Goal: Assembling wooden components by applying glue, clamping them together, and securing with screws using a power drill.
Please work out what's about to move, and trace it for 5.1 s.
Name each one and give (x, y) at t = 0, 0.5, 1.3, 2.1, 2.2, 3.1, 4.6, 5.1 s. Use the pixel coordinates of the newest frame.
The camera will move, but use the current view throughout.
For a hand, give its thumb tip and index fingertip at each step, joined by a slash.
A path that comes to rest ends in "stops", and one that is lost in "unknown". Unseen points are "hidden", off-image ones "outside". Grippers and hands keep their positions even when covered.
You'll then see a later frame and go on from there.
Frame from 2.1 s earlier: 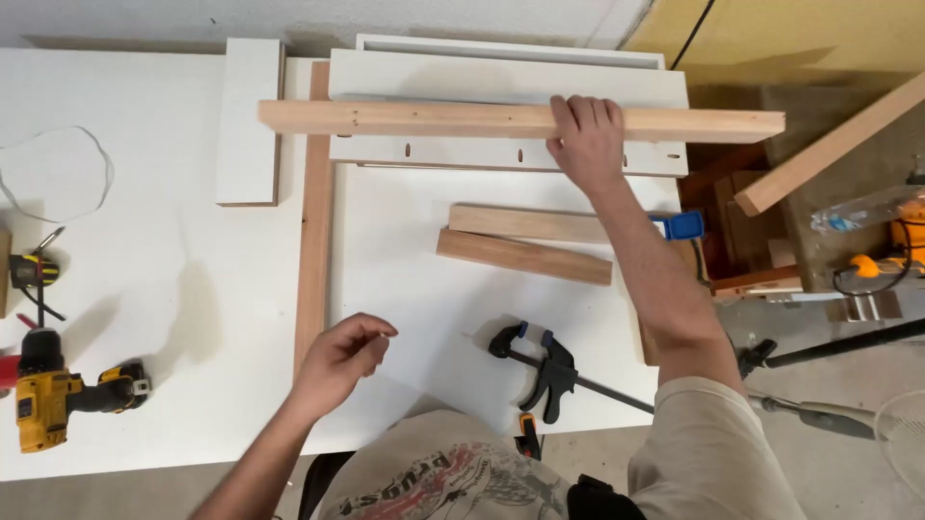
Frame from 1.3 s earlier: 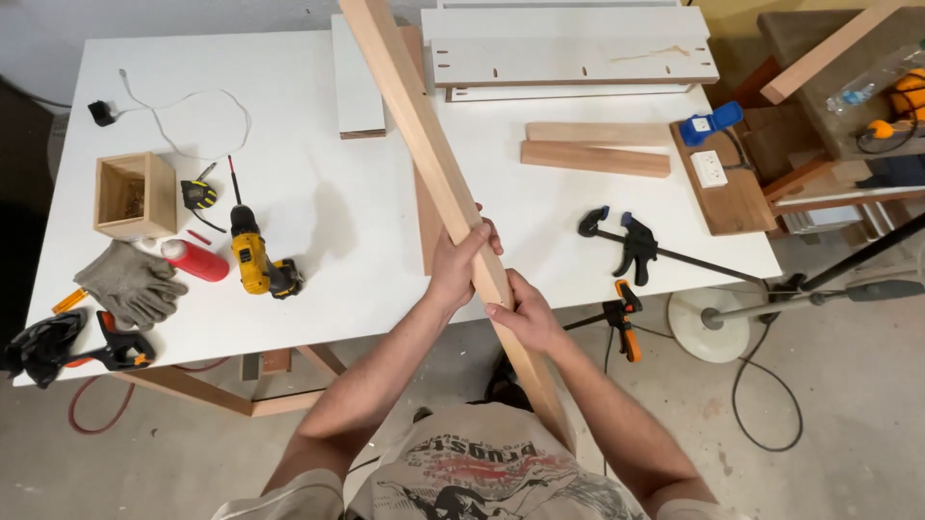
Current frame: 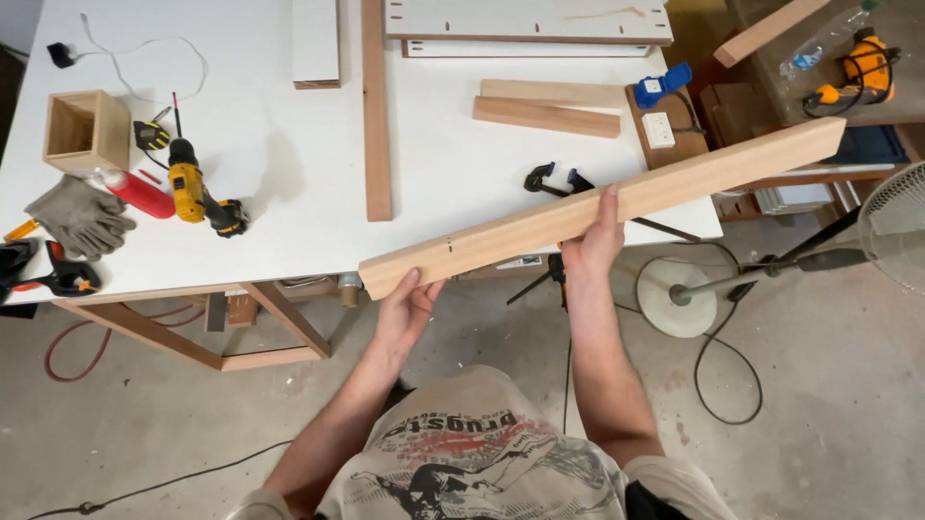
long pale wooden board: (600, 209) (633, 143) (502, 128) (504, 188) (505, 180) (496, 135) (479, 58) (382, 29)
long reddish wooden board: (376, 98) (376, 98) (376, 98) (341, 65) (353, 59) (341, 32) (288, 71) (288, 71)
left hand: (415, 266)/(407, 246) (470, 333)/(442, 300) (403, 355)/(400, 355) (390, 182)/(363, 183) (399, 174)/(368, 171) (349, 132)/(349, 142) (413, 175)/(408, 165) (409, 151)/(391, 163)
right hand: (612, 187)/(610, 191) (553, 190)/(580, 182) (465, 166)/(495, 159) (484, 257)/(520, 235) (489, 248)/(523, 227) (495, 199)/(515, 181) (479, 66)/(485, 68) (369, 88)/(376, 71)

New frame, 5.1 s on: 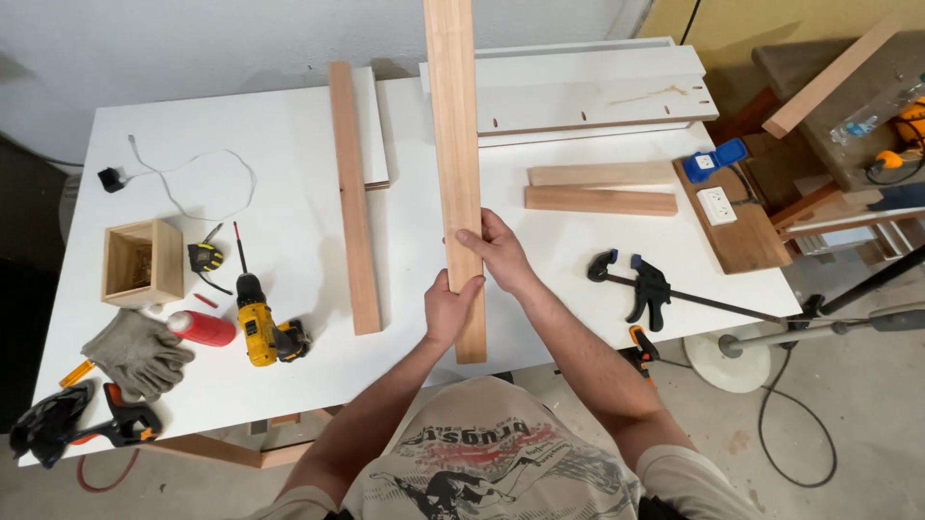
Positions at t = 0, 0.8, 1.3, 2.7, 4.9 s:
long pale wooden board: (458, 166) (420, 214) (417, 260) (421, 227) (421, 224)
left hand: (485, 276)/(464, 286) (447, 312)/(422, 317) (444, 333)/(424, 343) (433, 385)/(435, 350) (340, 470)/(335, 436)
right hand: (455, 234)/(457, 211) (418, 387)/(431, 365) (426, 402)/(438, 398) (444, 378)/(437, 342) outside

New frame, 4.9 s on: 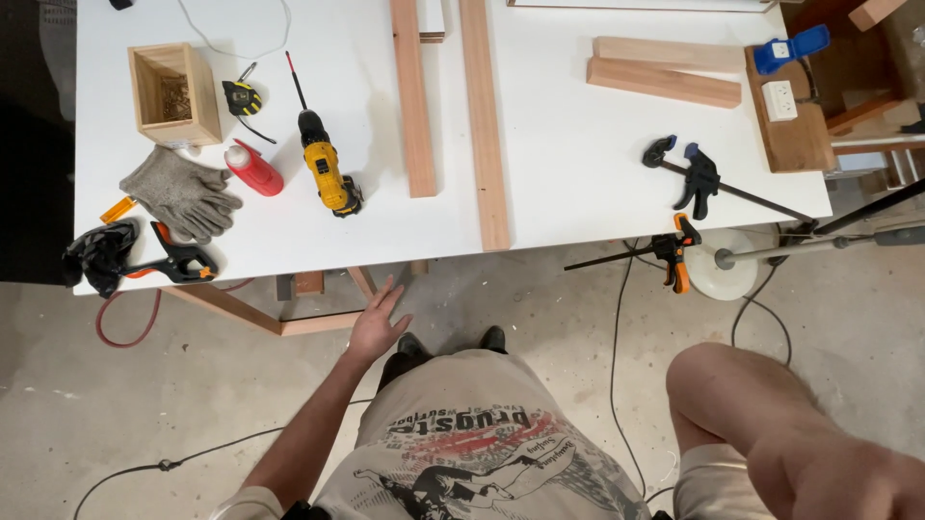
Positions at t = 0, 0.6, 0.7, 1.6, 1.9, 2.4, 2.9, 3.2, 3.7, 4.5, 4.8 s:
short wooden board with pocket holes: (663, 82) (663, 82) (663, 82) (663, 82) (663, 82) (663, 82) (663, 79) (646, 109) (591, 181) (596, 238) (592, 268)
left hand: (408, 317)/(402, 288) (422, 317)/(410, 294) (416, 321)/(402, 299) (335, 284)/(329, 288) (408, 277)/(400, 284) (497, 239)/(492, 224) (504, 234)/(500, 229) (581, 186)/(585, 114) (556, 243)/(539, 229) (543, 310)/(523, 292) (530, 319)/(512, 311)
right hand: (831, 518)/outside (504, 291)/(520, 317) (493, 293)/(512, 316) (445, 280)/(449, 286) (549, 236)/(548, 246) (650, 125)/(652, 118) (672, 93)/(667, 61) (649, 127)/(641, 97) (651, 173)/(661, 156) (661, 200)/(672, 175) (656, 267)/(626, 220)

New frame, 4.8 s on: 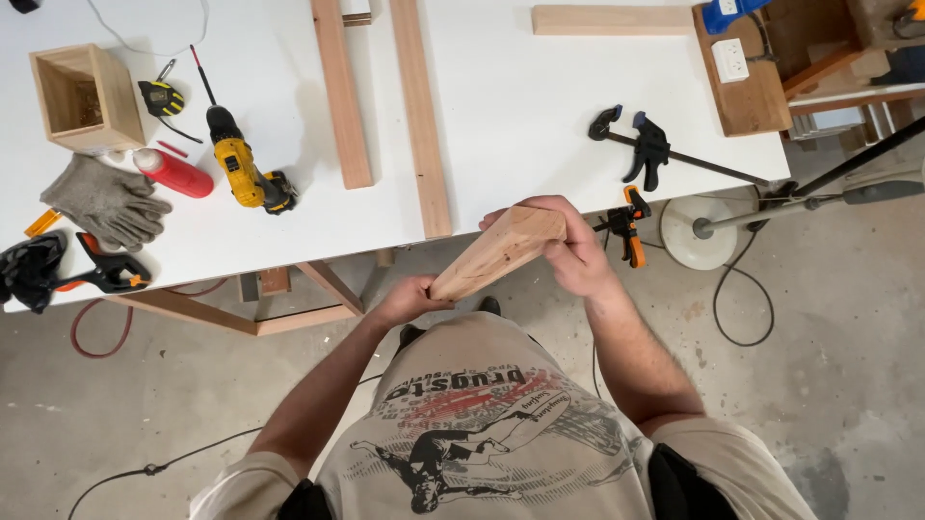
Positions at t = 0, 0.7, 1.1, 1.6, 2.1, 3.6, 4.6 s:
short wooden board with pocket holes: (499, 251) (535, 258) (560, 243) (490, 257) (465, 286) (422, 304) (406, 319)
left hand: (457, 306)/(440, 299) (454, 301)/(447, 287) (435, 294)/(431, 292) (498, 299)/(479, 237) (476, 303)/(469, 273) (437, 316)/(427, 287) (425, 331)/(412, 298)
right hand: (526, 249)/(503, 200) (477, 293)/(478, 277) (507, 290)/(505, 278) (472, 296)/(467, 272) (460, 253)/(453, 205) (451, 269)/(439, 217) (417, 227)/(445, 203)

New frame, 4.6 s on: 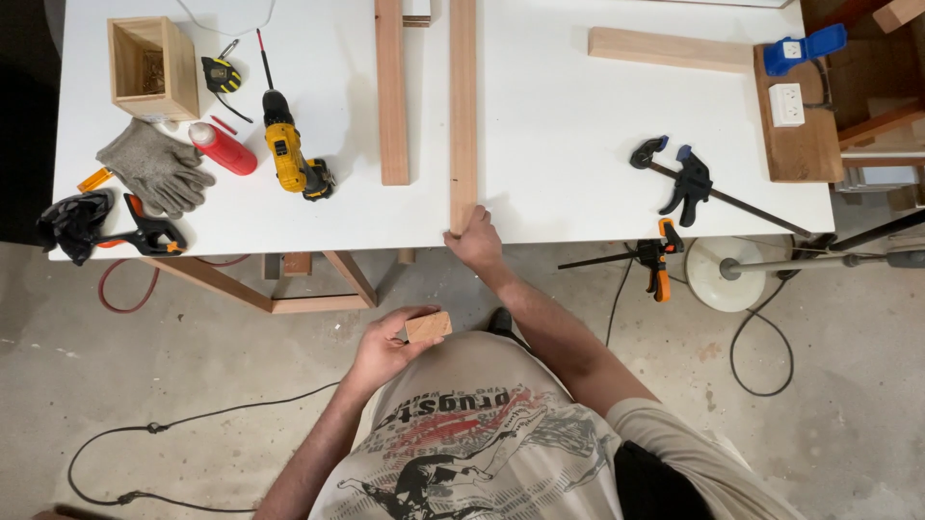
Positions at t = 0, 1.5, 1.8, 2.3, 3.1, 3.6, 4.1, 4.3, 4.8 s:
long pale wooden board: (462, 90) (479, 100) stops
short wooden board with pocket holes: (426, 328) (422, 322) (433, 287) (468, 257) (156, 341) (76, 376) (53, 244) (149, 198) (461, 354)
red glue bottle: (225, 149) (225, 149) (225, 149) (225, 149) (225, 149) (220, 148) (372, 283) (529, 269) (723, 326)
left hand: (443, 342)/(435, 308) (437, 335)/(430, 302) (447, 305)/(437, 276) (476, 294)/(472, 258) (205, 328)/(175, 323) (72, 378)/(104, 366) (122, 296)/(104, 267) (182, 281)/(218, 234) (464, 334)/(478, 334)
right hand: (445, 235)/(476, 215) (477, 240)/(487, 243) (453, 320)/(451, 281) (461, 295)/(457, 277) (301, 276)/(297, 266) (216, 167)/(236, 143) (380, 312)/(402, 278) (531, 281)/(579, 260) (706, 319)/(748, 284)

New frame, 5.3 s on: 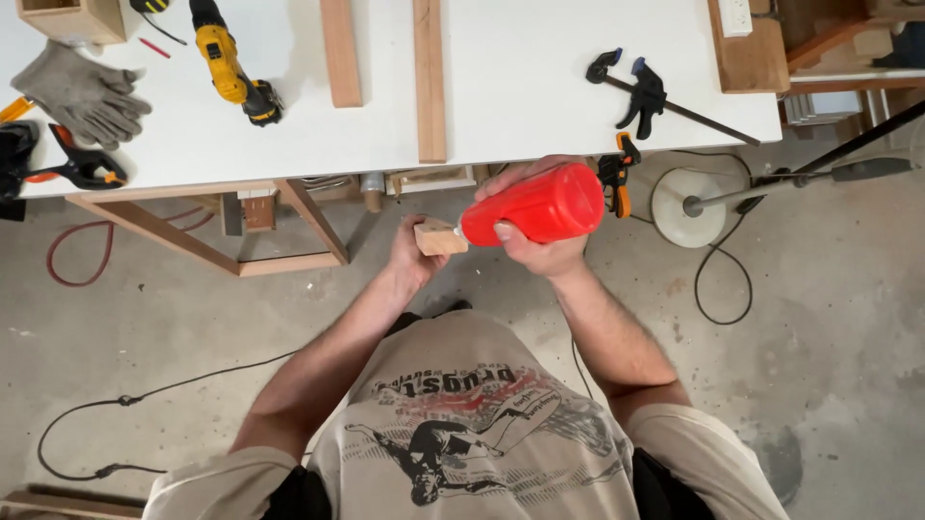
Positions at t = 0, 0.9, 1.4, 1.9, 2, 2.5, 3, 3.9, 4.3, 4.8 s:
long pale wooden board: (428, 36) (428, 36) (428, 36) (428, 36) (428, 36) (428, 36) (428, 36) (428, 36) (428, 36) (432, 4)
short wooden board with pocket holes: (438, 237) (420, 235) (424, 232) (418, 229) (417, 230) (413, 226) (287, 327) (21, 188) (467, 45) (349, 121)
red glue bottle: (532, 208) (456, 217) (473, 209) (456, 202) (447, 203) (472, 171) (288, 165) (198, 122) stops
left hand: (426, 218)/(435, 225) (412, 218)/(422, 224) (411, 216)/(421, 223) (411, 215)/(419, 221) (412, 214)/(421, 218) (399, 210)/(408, 215) (273, 309)/(290, 313) (125, 207)/(84, 200) (453, 121)/(450, 85) (389, 154)/(384, 150)
right hand: (482, 231)/(526, 175) (418, 232)/(454, 191) (436, 222)/(462, 188) (427, 217)/(460, 173) (417, 223)/(450, 174) (453, 183)/(482, 143) (285, 138)/(284, 162) (308, 215)/(295, 200) (443, 146)/(449, 122) (420, 115)/(456, 87)

